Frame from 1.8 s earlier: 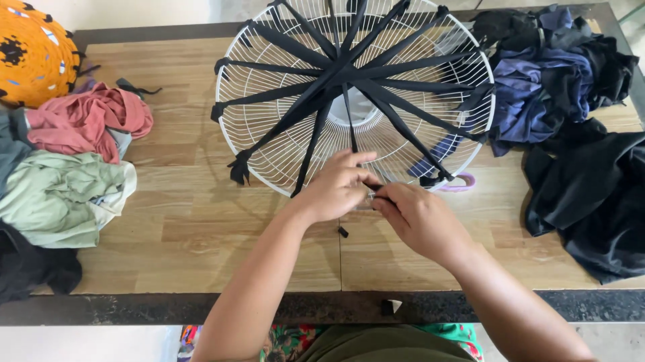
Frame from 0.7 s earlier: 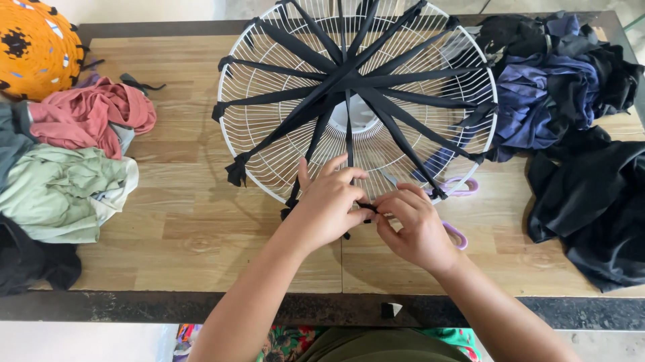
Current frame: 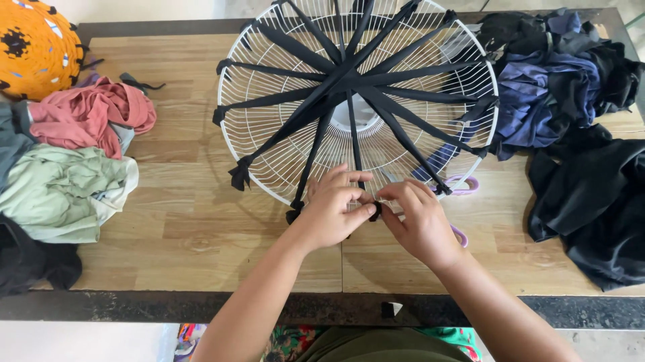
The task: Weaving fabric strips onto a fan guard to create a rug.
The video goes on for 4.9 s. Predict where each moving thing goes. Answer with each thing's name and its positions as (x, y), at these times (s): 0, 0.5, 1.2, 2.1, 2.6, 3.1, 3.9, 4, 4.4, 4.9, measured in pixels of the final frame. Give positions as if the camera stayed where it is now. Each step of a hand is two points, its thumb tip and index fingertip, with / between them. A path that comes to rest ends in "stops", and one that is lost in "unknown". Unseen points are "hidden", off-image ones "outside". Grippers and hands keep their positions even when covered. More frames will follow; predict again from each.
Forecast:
white wire fan guard with black strips: (357, 93) (352, 95) (353, 95) (353, 100) (354, 103) (355, 118) stops
thin black fabric strip: (356, 146) (355, 147) (354, 146) (365, 160) (351, 167) (340, 182) (342, 175) stops
left hand: (372, 214)/(367, 212) (375, 210)/(372, 213) (374, 210)/(370, 210) (365, 191)/(379, 194) (325, 146)/(340, 125) (335, 109)/(346, 89) (333, 112)/(338, 114) (340, 111)/(343, 116) (346, 66)/(343, 69) (361, 124)/(362, 103)
right hand: (383, 209)/(384, 198) (384, 219)/(379, 213) (391, 220)/(392, 209) (386, 252)/(389, 251) (383, 235)/(372, 225) (348, 258)/(348, 251) (353, 249)/(347, 242) (352, 250)/(348, 242) (353, 248)/(347, 239) (351, 247)/(345, 238)

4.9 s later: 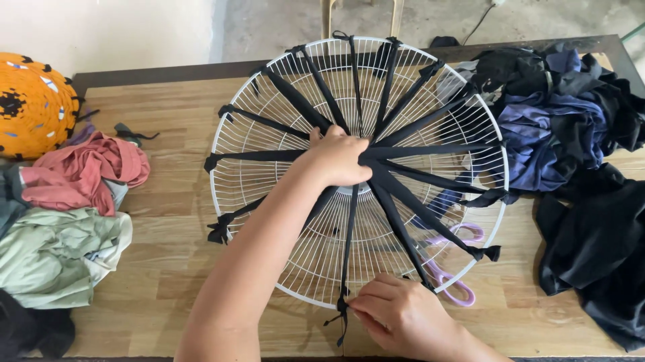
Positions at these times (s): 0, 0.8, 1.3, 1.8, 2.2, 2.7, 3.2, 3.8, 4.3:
white wire fan guard with black strips: (358, 166) (356, 164) (356, 165) (357, 165) (359, 164) (360, 160) (359, 159) (347, 164) (335, 152)
thin black fabric strip: (349, 231) (347, 229) (346, 230) (353, 231) (353, 231) (358, 229) (358, 231) (376, 240) (407, 175)
left hand: (365, 170)/(364, 145) (336, 168)/(328, 165) (330, 170)/(294, 166) (346, 173)/(332, 171) (335, 165)/(324, 179) (366, 141)/(366, 112) (372, 152)/(367, 132) (354, 176)/(343, 144) (400, 282)/(400, 238)
right hand: (361, 316)/(353, 306) (362, 313)/(356, 304) (362, 316)/(355, 306) (372, 313)/(365, 306) (371, 312)/(366, 305) (378, 311)/(373, 305) (386, 315)/(378, 310) (419, 306)/(410, 303) (501, 203)/(491, 190)

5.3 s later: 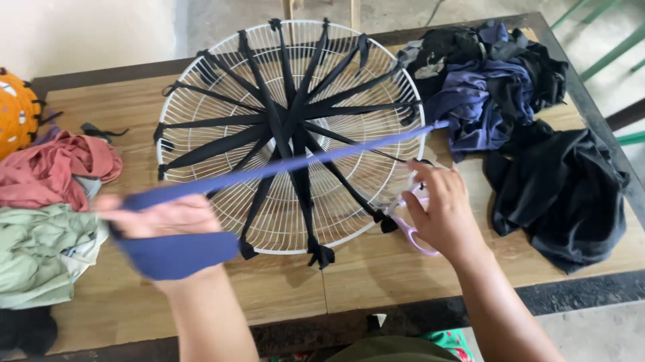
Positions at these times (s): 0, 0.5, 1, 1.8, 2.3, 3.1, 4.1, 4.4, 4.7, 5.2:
long blue fabric strip: (207, 189) (318, 206) (320, 234) (206, 209) (300, 240) (321, 252) (359, 283) stops
left hand: (109, 217)/(125, 207) (330, 200)/(334, 181) (308, 233)/(318, 217) (144, 192)/(162, 187) (324, 247)/(346, 250) (343, 274)/(346, 220) (353, 251)/(345, 237) (344, 245)/(338, 247) (363, 255)/(354, 252) (357, 246)/(340, 225)
right hand: (406, 196)/(404, 169) (357, 184)/(349, 184) (408, 179)/(395, 152) (402, 204)/(396, 198) (364, 248)/(346, 190) (395, 273)/(366, 263) (365, 235)/(365, 243) (366, 246)/(360, 226) (364, 251)/(355, 238) (371, 241)/(366, 232)

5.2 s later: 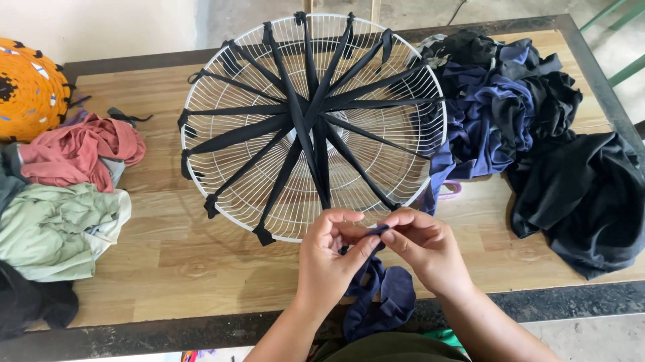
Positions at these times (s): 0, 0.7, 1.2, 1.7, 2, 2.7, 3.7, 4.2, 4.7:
long blue fabric strip: (375, 282) (376, 273) (375, 274) (376, 273) (375, 274) (375, 277) (364, 276) stops
scissors with lilac handles: (444, 193) (444, 193) (444, 193) (444, 193) (444, 193) (421, 224) (416, 237) (383, 232) (392, 232)
left hand: (375, 239)/(359, 217) (369, 221)/(354, 198) (370, 210)/(356, 188) (373, 215)/(359, 192) (375, 216)/(362, 194) (376, 217)/(362, 198) (339, 208)/(318, 195) (342, 210)/(324, 197) (345, 210)/(327, 197)
right hand: (388, 235)/(384, 226) (437, 212)/(431, 200) (448, 198)/(460, 191) (427, 222)/(428, 194) (441, 207)/(446, 178) (403, 262)/(432, 212) (411, 265)/(432, 240) (388, 258)/(409, 239) (390, 261)/(411, 246)

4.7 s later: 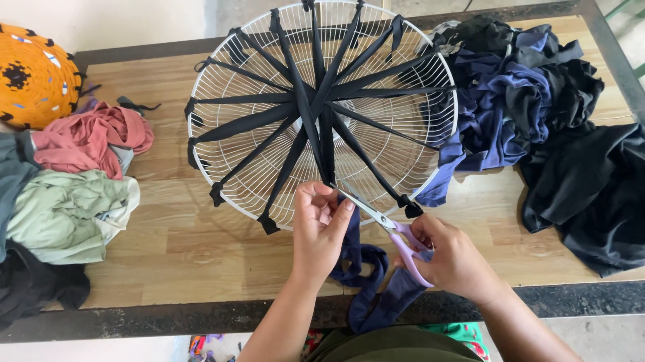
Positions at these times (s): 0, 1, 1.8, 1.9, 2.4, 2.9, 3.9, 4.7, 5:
long blue fabric strip: (369, 266) (364, 266) (366, 267) (367, 267) (364, 264) (361, 256) (358, 240) (393, 130) (411, 153)
scissors with lilac handles: (391, 225) (401, 243) (450, 197) stops
left hand: (349, 203)/(331, 190) (335, 199)/(315, 184) (340, 205)/(337, 197) (349, 207)/(349, 202) (323, 176)/(324, 159) (315, 143)/(319, 137) (304, 122)/(300, 106) (227, 79)/(217, 70) (370, 100)/(373, 94)
right hand: (394, 256)/(415, 240) (402, 260)/(412, 246) (470, 240)/(470, 202) (438, 232)/(434, 217) (374, 146)/(365, 145) (338, 150)/(341, 149) (334, 157)/(322, 149) (495, 111)/(470, 72) (387, 73)/(373, 45)

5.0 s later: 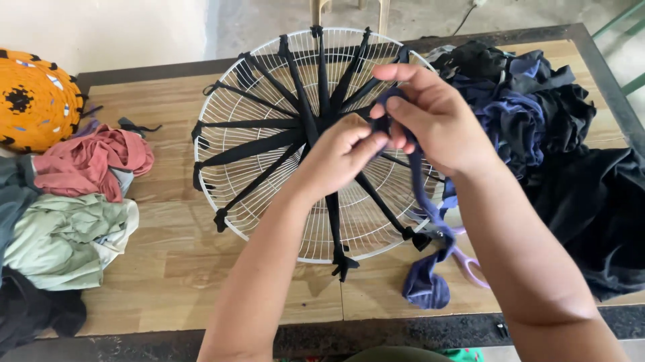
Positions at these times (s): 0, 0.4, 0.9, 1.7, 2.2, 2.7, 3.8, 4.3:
white wire fan guard with black strips: (324, 141) (324, 141) (324, 141) (324, 141) (324, 141) (345, 182) stops
long blue fabric strip: (418, 181) (343, 109) (326, 116) (335, 140) (322, 148) (347, 192) (360, 184) (349, 185)
left hand: (376, 128)/(379, 121) (281, 107)/(260, 90) (260, 82)/(270, 89) (390, 160)/(387, 137) (390, 186)/(391, 167) (343, 165)/(355, 140) (361, 209)/(345, 183) (354, 206)/(354, 193)
right hand: (393, 102)/(379, 75) (470, 100)/(464, 86) (433, 133)/(415, 119) (406, 138)/(390, 125) (388, 171)/(376, 170) (390, 298)/(385, 290) (356, 185)/(354, 180) (357, 189)/(365, 191)

